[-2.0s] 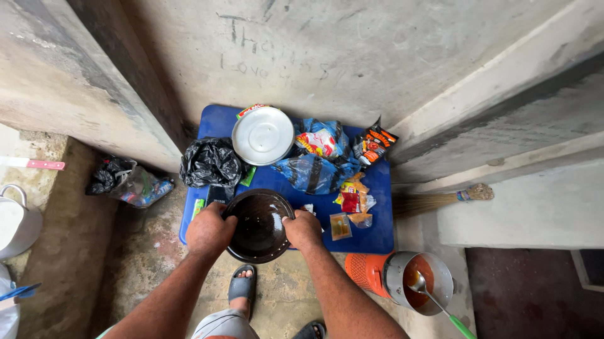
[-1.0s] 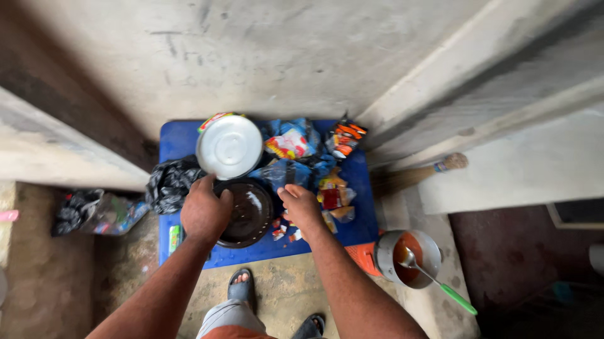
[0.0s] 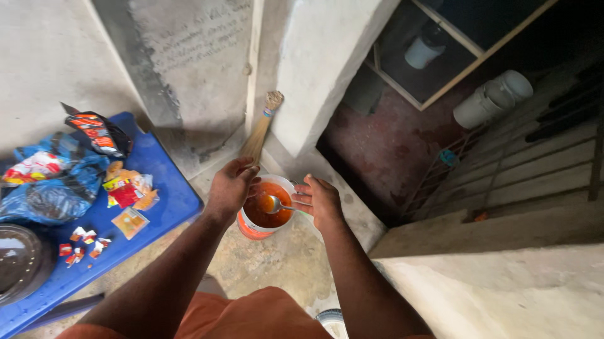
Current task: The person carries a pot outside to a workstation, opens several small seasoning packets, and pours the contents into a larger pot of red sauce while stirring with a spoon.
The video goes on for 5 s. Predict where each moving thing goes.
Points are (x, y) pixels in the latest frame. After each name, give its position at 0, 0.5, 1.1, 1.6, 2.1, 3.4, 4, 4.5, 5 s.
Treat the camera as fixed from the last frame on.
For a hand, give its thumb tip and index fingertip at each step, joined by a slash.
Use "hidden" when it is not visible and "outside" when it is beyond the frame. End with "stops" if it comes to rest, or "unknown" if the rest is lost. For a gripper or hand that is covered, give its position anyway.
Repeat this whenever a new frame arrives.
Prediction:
metal spoon with green handle: (291, 208) (291, 208) (291, 208) (291, 208) (290, 191) (274, 185) (278, 183) (282, 182) (282, 199)
left hand: (253, 169)/(252, 161) (275, 162)/(269, 156) (277, 175)/(276, 180) (255, 173)/(262, 177) (250, 186)/(257, 191) (234, 183)/(245, 186) (240, 187)/(249, 192) (237, 192)/(245, 196) (243, 186)/(250, 192)
right hand: (311, 177)/(306, 180) (317, 184)/(318, 187) (305, 202)/(313, 192) (298, 169)/(291, 181) (302, 201)/(304, 203) (282, 193)/(276, 190) (275, 206)/(278, 205) (284, 181)/(282, 177) (278, 200)/(280, 197)

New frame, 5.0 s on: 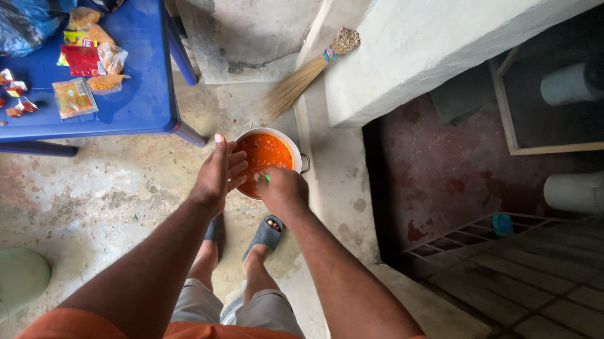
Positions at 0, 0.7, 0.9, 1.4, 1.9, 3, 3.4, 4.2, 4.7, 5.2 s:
metal spoon with green handle: (266, 177) (273, 175) (264, 169) (285, 163) (261, 203) (270, 187) (283, 190) (274, 197) (273, 181) (282, 201)
left hand: (217, 136)/(234, 145) (220, 135)/(235, 144) (219, 134)/(234, 144) (206, 144)/(224, 150) (196, 155)/(218, 160) (231, 153)/(249, 144) (232, 165)/(248, 149) (246, 175)/(255, 155) (232, 162)/(259, 152) (228, 164)/(253, 147)
right hand: (257, 176)/(264, 174) (268, 173)/(272, 172) (257, 168)/(260, 161) (283, 172)/(287, 158) (262, 220)/(269, 208) (279, 188)/(283, 187) (303, 196)/(304, 190) (295, 193)/(294, 191) (275, 184)/(278, 174) (297, 192)/(298, 190)

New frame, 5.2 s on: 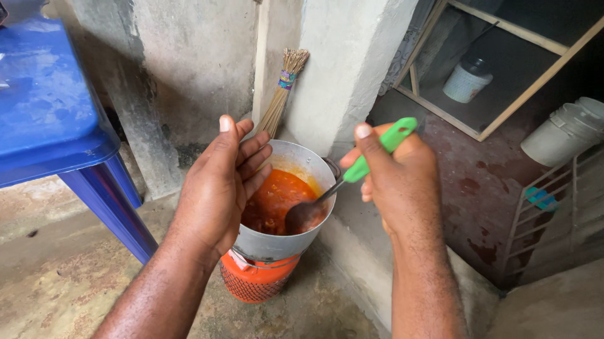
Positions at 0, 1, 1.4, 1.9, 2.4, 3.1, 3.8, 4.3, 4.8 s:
metal spoon with green handle: (342, 183) (326, 160) (302, 174) (311, 160) (328, 161) (326, 160) (330, 163) (339, 182) (300, 168)
right hand: (362, 127)/(358, 139) (345, 135)/(342, 139) (335, 133)/(328, 140) (337, 136)/(331, 142) (356, 127)/(352, 132) (348, 131)/(341, 141) (350, 131)/(346, 139) (365, 130)/(360, 139) (333, 139)/(325, 145)

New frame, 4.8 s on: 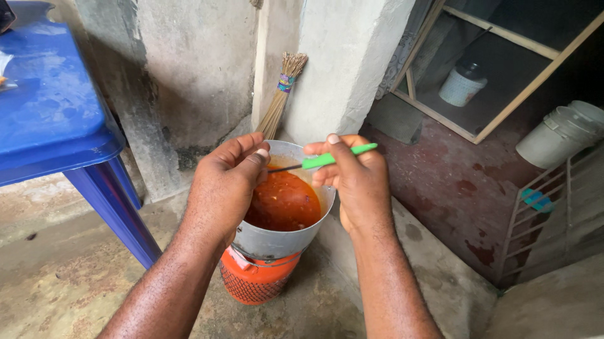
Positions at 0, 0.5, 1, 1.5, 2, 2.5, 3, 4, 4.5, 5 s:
metal spoon with green handle: (302, 166) (333, 161) (304, 158) (309, 181) (327, 173) (331, 176) (315, 160) (314, 171) (311, 101) outside
left hand: (263, 153)/(266, 139) (260, 153)/(264, 140) (254, 151)/(258, 138) (257, 151)/(261, 139) (252, 149)/(256, 138) (254, 148)/(257, 137) (254, 151)/(257, 137) (254, 136)/(263, 132) (253, 79)/(273, 105) outside
right hand: (333, 137)/(326, 144) (352, 123)/(351, 135) (321, 141)/(321, 142) (316, 129)/(321, 146) (345, 129)/(342, 137) (360, 124)/(351, 137) (343, 126)/(335, 137) (326, 132)/(326, 147) (320, 82)/(317, 86) outside

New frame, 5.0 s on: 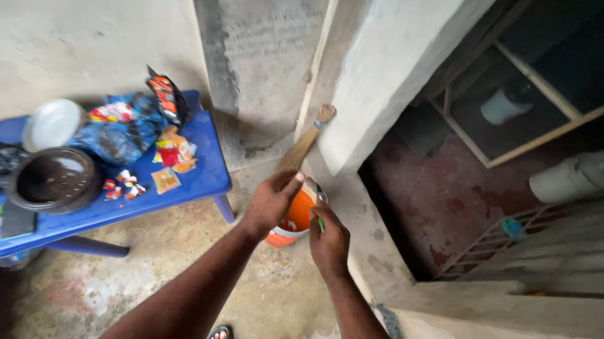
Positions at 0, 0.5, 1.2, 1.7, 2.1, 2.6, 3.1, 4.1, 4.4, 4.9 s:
metal spoon with green handle: (319, 217) (329, 223) (175, 186) (11, 178) (47, 216) (59, 208) (61, 193) stops
left hand: (300, 177)/(296, 175) (294, 194)/(293, 194) (186, 149)/(210, 167) (22, 157)/(51, 169) (49, 203)/(67, 212) (34, 178)/(52, 188) outside unknown
right hand: (313, 217)/(314, 210) (333, 220)/(328, 217) (159, 182)/(157, 161) outside (25, 250)/(10, 235) (80, 231)/(60, 192) (42, 30)/(36, 50) outside unknown

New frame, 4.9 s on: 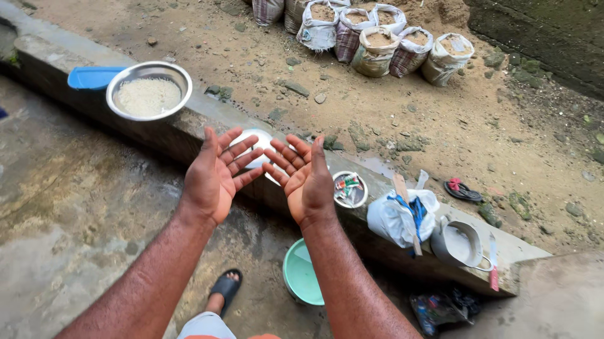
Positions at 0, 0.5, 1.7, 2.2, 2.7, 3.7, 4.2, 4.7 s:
left hand: (205, 131)/(240, 131) (257, 92)/(273, 102) outside outside outside outside outside outside
right hand: (325, 140)/(289, 137) (322, 117)/(304, 118) outside outside outside outside unknown

